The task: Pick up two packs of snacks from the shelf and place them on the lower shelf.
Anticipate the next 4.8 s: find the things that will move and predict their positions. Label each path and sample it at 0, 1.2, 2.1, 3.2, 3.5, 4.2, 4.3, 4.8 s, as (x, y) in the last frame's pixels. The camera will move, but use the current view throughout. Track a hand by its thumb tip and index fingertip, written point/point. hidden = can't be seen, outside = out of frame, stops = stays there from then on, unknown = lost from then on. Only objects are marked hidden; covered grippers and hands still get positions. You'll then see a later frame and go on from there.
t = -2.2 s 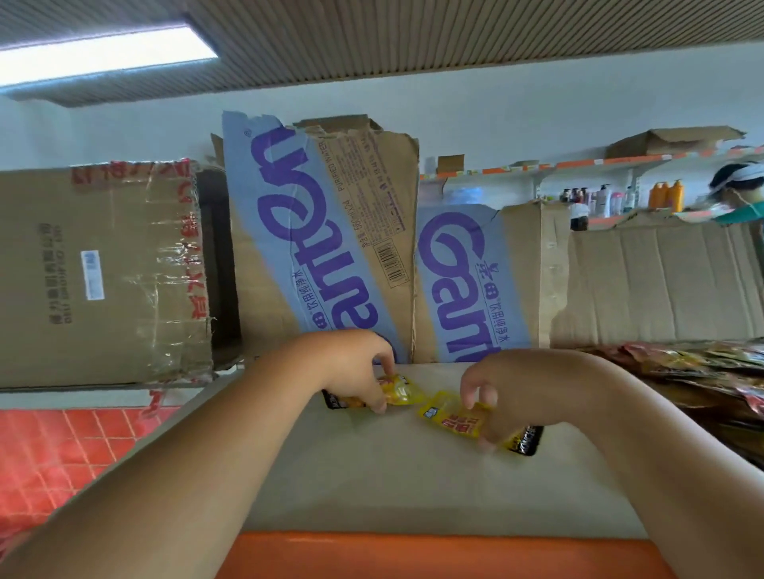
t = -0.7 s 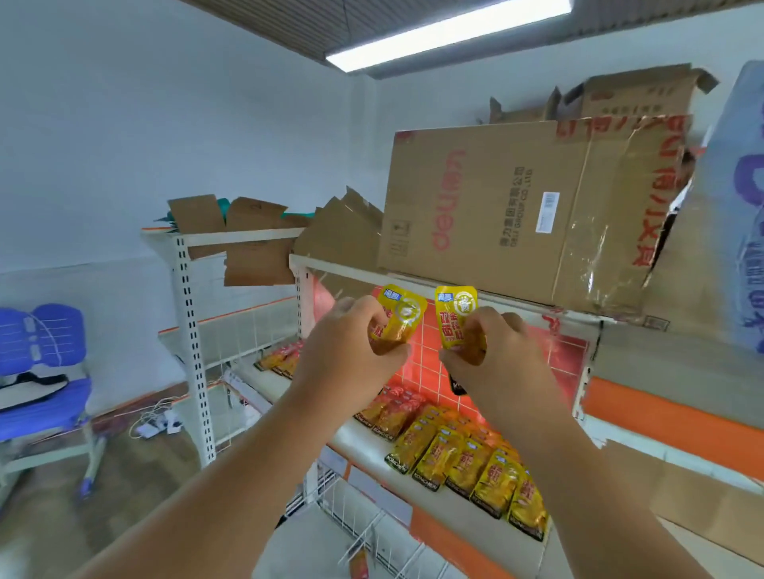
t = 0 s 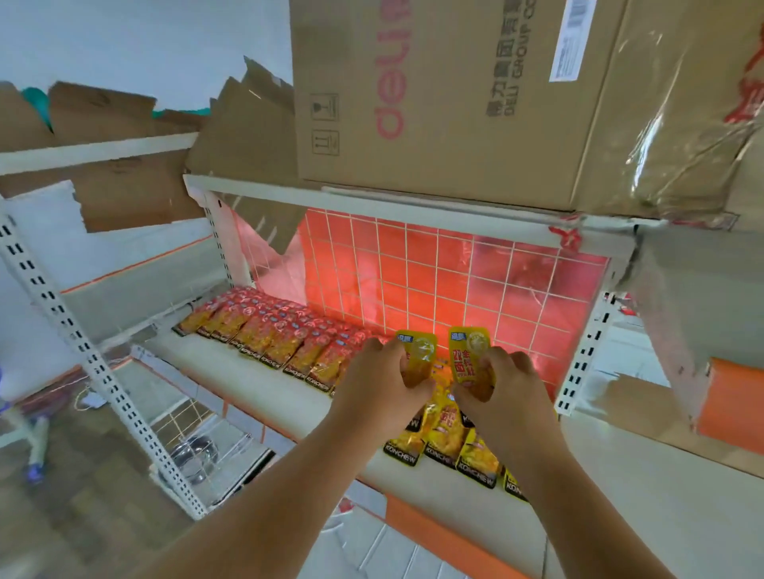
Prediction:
yellow snack pack: (414, 364) (451, 431) (448, 433) (398, 395) (398, 395) hidden hidden hidden
yellow snack pack: (473, 368) (479, 439) (478, 441) (425, 401) (425, 401) hidden hidden hidden
left hand: (437, 380)/(403, 375) (453, 439)/(447, 416) (461, 436)/(444, 418) (454, 300)/(450, 292) (494, 195)/(495, 196) unknown
right hand: (453, 384)/(477, 351) (464, 448)/(495, 438) (461, 451)/(490, 438) (462, 297)/(471, 293) (514, 179)/(529, 182) unknown

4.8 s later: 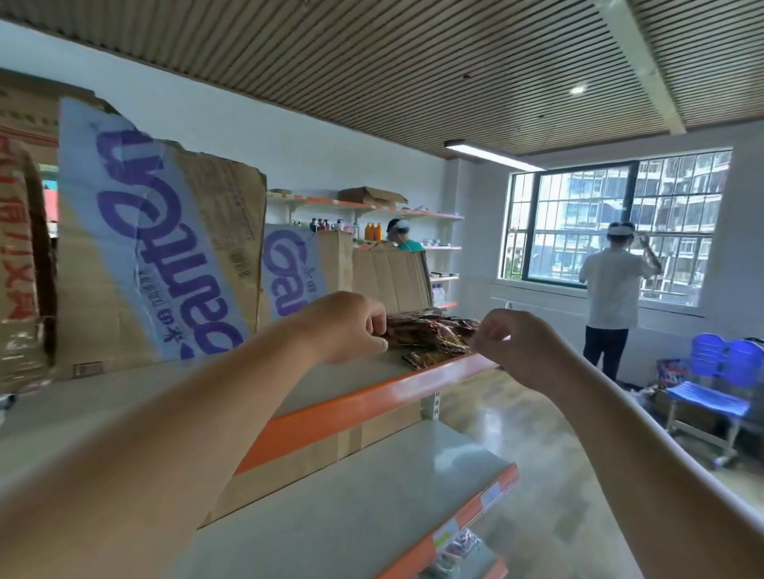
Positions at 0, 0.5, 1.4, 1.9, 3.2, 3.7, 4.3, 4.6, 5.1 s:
red snack pack: hidden hidden (402, 317) (350, 348) (244, 378) (239, 392) (201, 415) (139, 408) hidden
red snack pack: hidden hidden hidden (391, 324) (320, 367) (317, 372) (291, 386) (258, 389) outside
left hand: (388, 342)/(384, 334) (416, 300)/(413, 299) (395, 331)/(396, 328) (324, 356)/(334, 349) (257, 386)/(245, 372) (252, 405)/(240, 384) (214, 435)/(197, 399) (149, 443)/(140, 384) unknown
right hand: (467, 339)/(480, 348) (456, 297)/(464, 298) (415, 325)/(414, 321) (392, 316)/(402, 320) (313, 379)/(311, 360) (322, 382)/(303, 369) (299, 397)/(291, 391) (254, 404)/(259, 388) outside

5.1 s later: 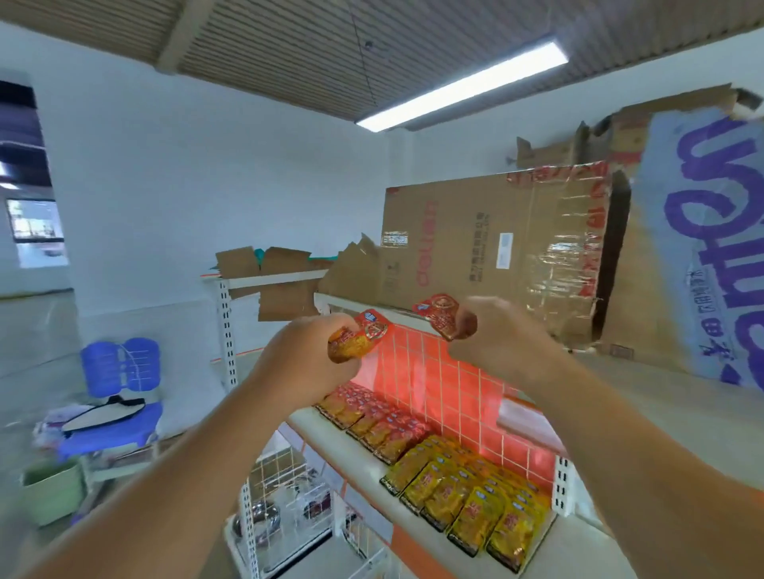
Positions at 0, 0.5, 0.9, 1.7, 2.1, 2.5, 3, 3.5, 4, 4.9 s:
red snack pack: (353, 339) (224, 351) (248, 362) (296, 379) (308, 386) (312, 390) (309, 391) stops
red snack pack: (446, 320) (279, 337) (296, 363) (323, 383) (321, 389) stops
left hand: (361, 362)/(359, 328) (234, 368)/(228, 348) (252, 375)/(249, 359) (297, 386)/(298, 373) (305, 391)/(308, 385) (311, 396)/(311, 385) (310, 398)/(308, 385) (311, 392)/(309, 386) (304, 387)/(306, 379) (304, 391)/(308, 384)
right hand: (454, 352)/(461, 342) (279, 370)/(283, 358) (292, 386)/(296, 377) (316, 398)/(325, 396) (312, 399)/(320, 399) (307, 394)/(317, 397) (306, 391)/(315, 393) (310, 396)/(320, 397) (308, 395)/(316, 395) (291, 399)/(307, 387)

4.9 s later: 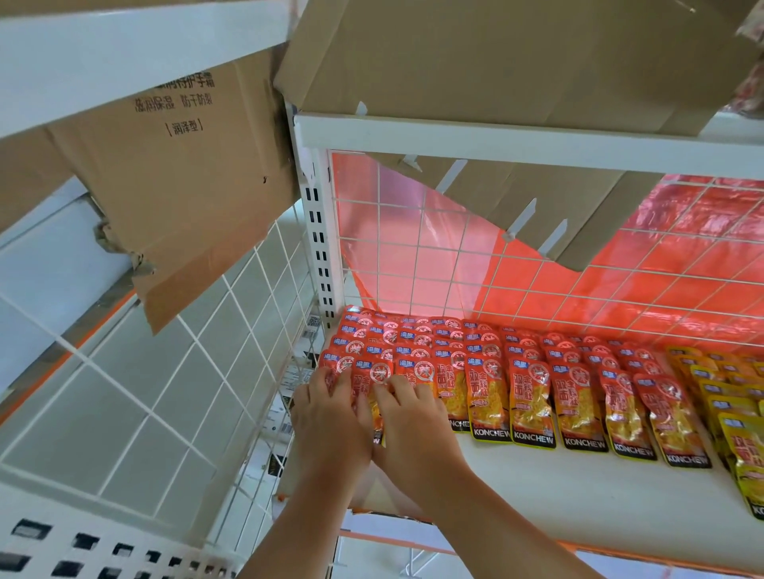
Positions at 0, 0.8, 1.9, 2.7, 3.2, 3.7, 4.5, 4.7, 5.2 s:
red snack pack: (370, 400) (373, 398) (374, 398) (375, 397) (376, 395) (377, 396) (400, 416) (400, 416) hidden
left hand: (357, 397)/(344, 373) (372, 398)/(346, 373) (372, 400)/(364, 374) (372, 400)/(365, 373) (370, 408)/(364, 372) (373, 411)/(369, 377) (633, 360)/(627, 292) outside unknown
right hand: (363, 444)/(374, 391) (367, 430)/(379, 379) (374, 435)/(374, 389) (382, 421)/(373, 388) (387, 417)/(373, 383) (397, 425)/(378, 391) (672, 364)/(675, 300) outside unknown

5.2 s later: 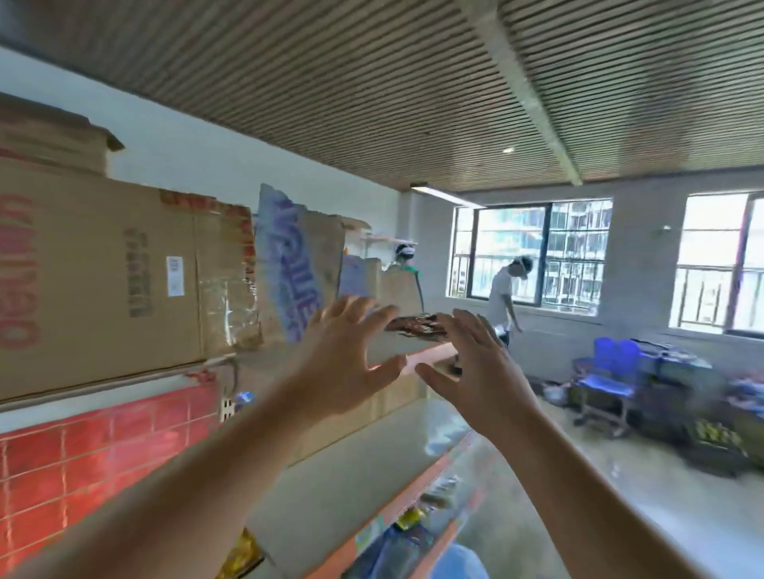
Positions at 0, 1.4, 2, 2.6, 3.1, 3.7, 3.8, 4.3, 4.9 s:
red snack pack: hidden (422, 331) (410, 333) (407, 336) (407, 337) (406, 338) (406, 338) (408, 336) (362, 313)
red snack pack: hidden (449, 324) (427, 315) (427, 323) (426, 328) (427, 328) (426, 329) (428, 327) (387, 307)
left hand: (404, 356)/(393, 310) (431, 325)/(430, 326) (414, 339)/(410, 333) (415, 342)/(406, 335) (415, 341)/(407, 335) (415, 341)/(406, 335) (416, 341)/(406, 335) (416, 339)/(409, 332) (370, 326)/(357, 313)
right hand: (420, 362)/(437, 317) (443, 322)/(445, 317) (430, 321)/(425, 311) (427, 326)/(428, 325) (428, 332)/(423, 326) (423, 327)/(426, 328) (423, 332)/(424, 328) (430, 329)/(423, 325) (386, 321)/(390, 312)

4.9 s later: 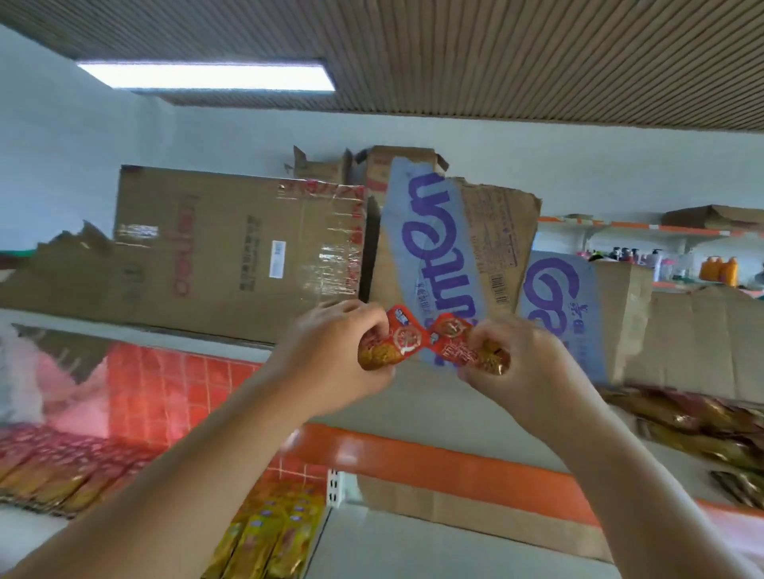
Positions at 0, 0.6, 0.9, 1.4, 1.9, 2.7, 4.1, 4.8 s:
red snack pack: (388, 341) outside outside outside outside (18, 473) (11, 480) (7, 478)
red snack pack: (468, 347) (87, 407) (58, 436) (48, 422) (31, 459) (27, 480) (28, 490) (28, 490)
left hand: (394, 369)/(381, 338) outside outside outside outside (13, 491)/(14, 465) (11, 488)/(15, 466) (11, 481)/(16, 464)
right hand: (458, 374)/(472, 359) (66, 431)/(100, 412) (35, 456)/(71, 441) (25, 433)/(54, 419) (8, 463)/(39, 448) (18, 474)/(41, 472) (21, 475)/(61, 473) (21, 479)/(56, 474)

